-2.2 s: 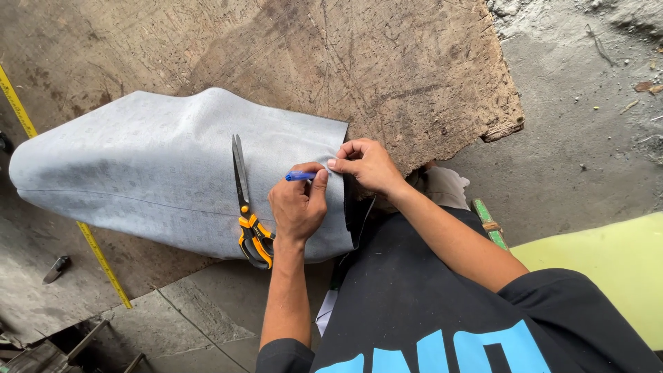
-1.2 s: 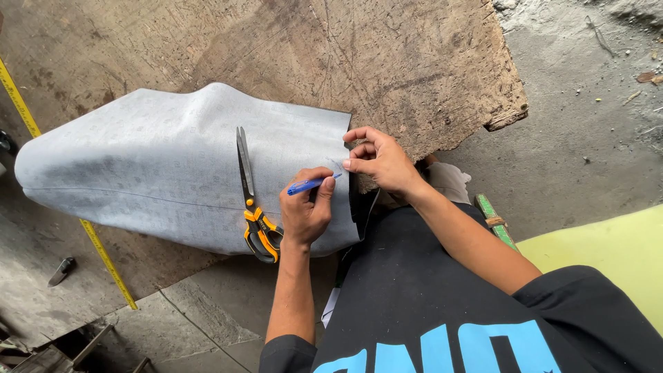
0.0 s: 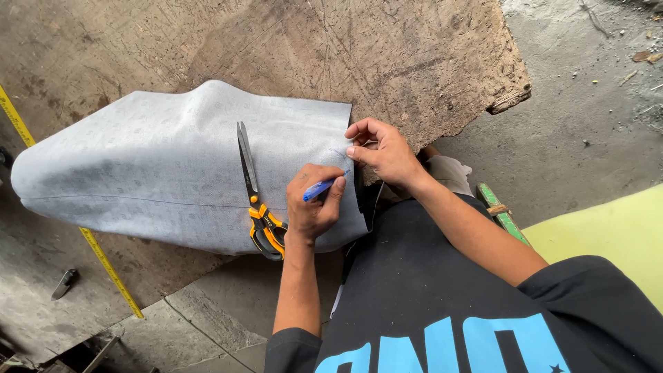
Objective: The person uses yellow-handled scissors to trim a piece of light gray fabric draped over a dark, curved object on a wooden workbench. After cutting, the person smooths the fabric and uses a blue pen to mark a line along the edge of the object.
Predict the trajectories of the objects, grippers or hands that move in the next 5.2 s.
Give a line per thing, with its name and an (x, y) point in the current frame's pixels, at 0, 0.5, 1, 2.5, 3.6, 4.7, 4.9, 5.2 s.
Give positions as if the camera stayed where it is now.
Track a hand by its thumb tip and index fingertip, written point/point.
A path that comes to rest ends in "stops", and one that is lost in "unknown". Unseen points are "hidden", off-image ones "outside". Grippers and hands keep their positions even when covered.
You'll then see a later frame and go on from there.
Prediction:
blue pen: (322, 186) (317, 215) (323, 209) (330, 244) (335, 240) (330, 220) stops
left hand: (343, 173)/(345, 174) (336, 201)/(338, 200) (338, 192)/(341, 192) (348, 235)/(349, 234) (348, 229)/(351, 232) (344, 208)/(345, 207) stops
right hand: (348, 150)/(348, 132) (355, 159)/(354, 138) (355, 167)/(354, 143) (357, 219)/(363, 217) (363, 216)/(366, 217) (357, 217)/(360, 205) (356, 219)/(357, 201) (357, 219)/(356, 191)

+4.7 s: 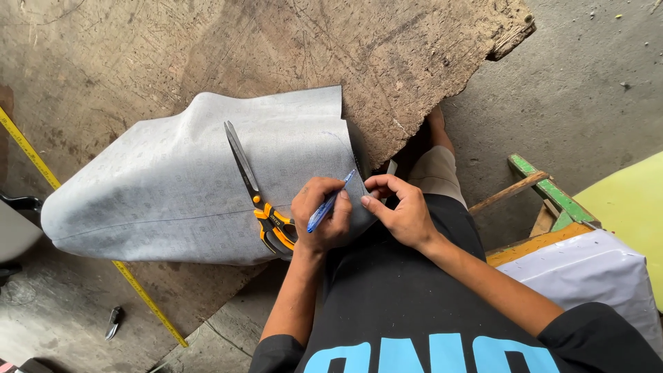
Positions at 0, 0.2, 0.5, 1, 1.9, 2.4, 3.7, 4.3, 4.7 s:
blue pen: (329, 203) (330, 200) (328, 199) (325, 197) (323, 224) (339, 230) (236, 233) (243, 213) (176, 173)
yellow-handled scissors: (258, 202) (258, 202) (258, 202) (258, 202) (258, 202) (258, 202) (248, 203) (254, 189) (250, 200)
light gray fabric: (209, 180) (209, 180) (208, 180) (207, 179) (208, 179) (207, 181) (191, 193) stops
left hand: (342, 187)/(343, 185) (342, 185)/(343, 182) (339, 184)/(341, 182) (339, 183)/(342, 183) (340, 213)/(337, 208) (352, 213)/(350, 216) (243, 214)/(233, 212) (244, 197)/(236, 194) (175, 155)/(168, 151)
right hand: (364, 199)/(365, 185) (363, 201)/(361, 182) (364, 201)/(358, 171) (363, 201)/(357, 169) (365, 202)/(361, 171) (364, 202)/(363, 173) (348, 175)/(359, 147) (287, 176)/(266, 145) (253, 106)/(243, 87)

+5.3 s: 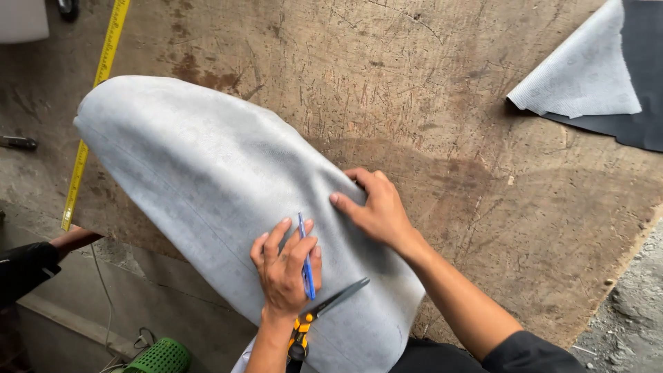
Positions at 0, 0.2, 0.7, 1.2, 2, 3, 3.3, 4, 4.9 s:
blue pen: (307, 259) (287, 268) (259, 265) (283, 255) (282, 259) (287, 150) (291, 144) (293, 141) (293, 148)
light gray fabric: (247, 207) (235, 193) (221, 186) (232, 196) (237, 199) stops
left hand: (317, 246)/(314, 242) (299, 261)/(289, 254) (271, 263)/(256, 254) (294, 248)/(285, 239) (293, 250)/(285, 240) (303, 144)/(296, 156) (304, 140)/(294, 156) (304, 141)/(298, 153) (304, 144)/(301, 160)
right hand: (332, 198)/(339, 179) (329, 222)/(325, 191) (306, 243)/(308, 211) (302, 242)/(291, 206) (308, 187)/(301, 169) (313, 184)/(302, 169) (317, 184)/(304, 168) (318, 184)/(306, 170) (316, 178)/(306, 166)

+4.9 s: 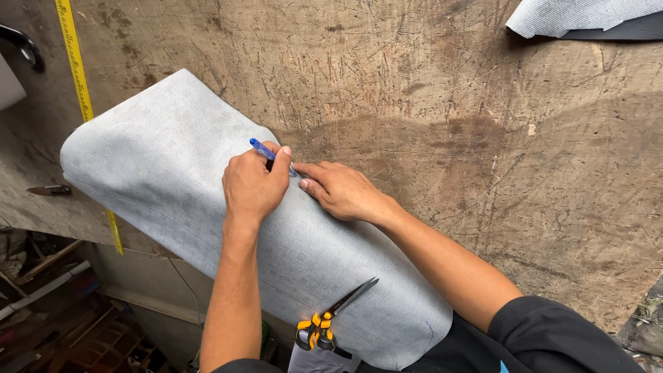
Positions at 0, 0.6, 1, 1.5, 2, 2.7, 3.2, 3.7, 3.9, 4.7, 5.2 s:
blue pen: (270, 155) (276, 164) (279, 172) (251, 201) (282, 251) (292, 216) (296, 213) (298, 216) (303, 220) (326, 284) (299, 283)
left hand: (281, 148)/(283, 165) (287, 153)/(290, 175) (293, 161)/(294, 183) (260, 183)/(270, 176) (297, 232)/(300, 226) (304, 201)/(310, 204) (304, 202)/(312, 207) (309, 208)/(316, 215) (315, 212)/(321, 219) (358, 278)/(338, 267) (312, 278)/(295, 259)
right hand: (305, 181)/(295, 166) (306, 180)/(294, 168) (307, 182)/(297, 172) (328, 196)/(315, 174) (336, 224)/(316, 205) (337, 221)/(317, 204) (337, 220)/(318, 203) (338, 222)/(319, 205) (337, 223)/(318, 205) (335, 224)/(320, 202) (346, 237)/(333, 223)

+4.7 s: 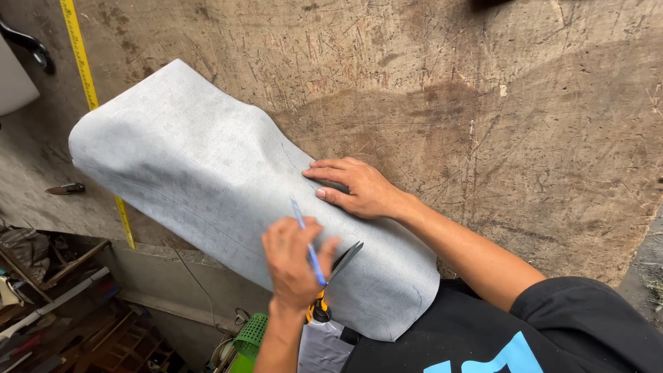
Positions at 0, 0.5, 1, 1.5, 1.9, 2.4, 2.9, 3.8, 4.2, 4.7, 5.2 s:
blue pen: (309, 246) (285, 247) (299, 212) (308, 213) (313, 213) (330, 224) (339, 303) (328, 256) (338, 249) (347, 255) (352, 264)
yellow-handled scissors: (324, 286) (324, 286) (324, 286) (324, 286) (324, 286) (324, 286) (344, 291) outside stops
left hand: (339, 239)/(320, 229) (297, 242)/(280, 225) (313, 202)/(313, 200) (321, 204)/(324, 205) (325, 204)/(328, 205) (342, 218)/(345, 220) (351, 300)/(347, 295) (337, 245)/(339, 240) (347, 237)/(349, 239) (356, 243)/(358, 245) (364, 250)/(365, 253)
right hand: (319, 193)/(305, 174) (330, 205)/(317, 192) (346, 218)/(329, 202) (349, 222)/(331, 204) (350, 218)/(331, 202) (350, 217)/(332, 203) (368, 249)/(348, 231) (369, 240)/(348, 224) stops

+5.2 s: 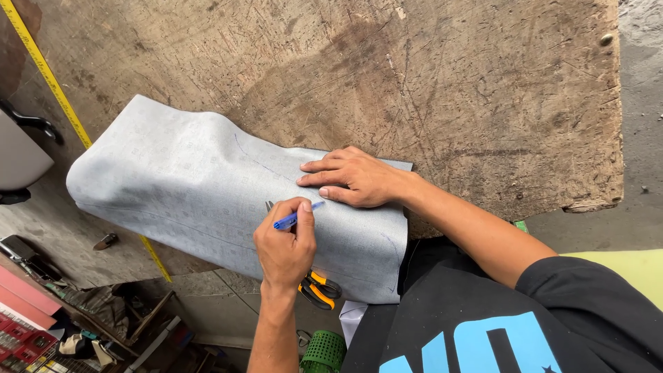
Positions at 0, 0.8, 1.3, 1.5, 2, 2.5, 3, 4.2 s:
blue pen: (296, 217) (314, 225) (297, 244) (308, 248) (326, 242) (339, 246) (344, 248) (307, 307)
left hand: (302, 199)/(311, 205) (318, 209)/(332, 214) (304, 236)/(307, 225) (316, 240)/(318, 231) (332, 232)/(333, 225) (347, 234)/(350, 229) (354, 238)/(357, 234) (320, 302)/(323, 289)
right hand: (322, 193)/(299, 184) (322, 192)/(299, 184) (337, 198)/(313, 179) (357, 227)/(333, 202) (355, 213)/(333, 198) (357, 207)/(334, 196) (357, 206)/(334, 195) (372, 185)/(355, 169)

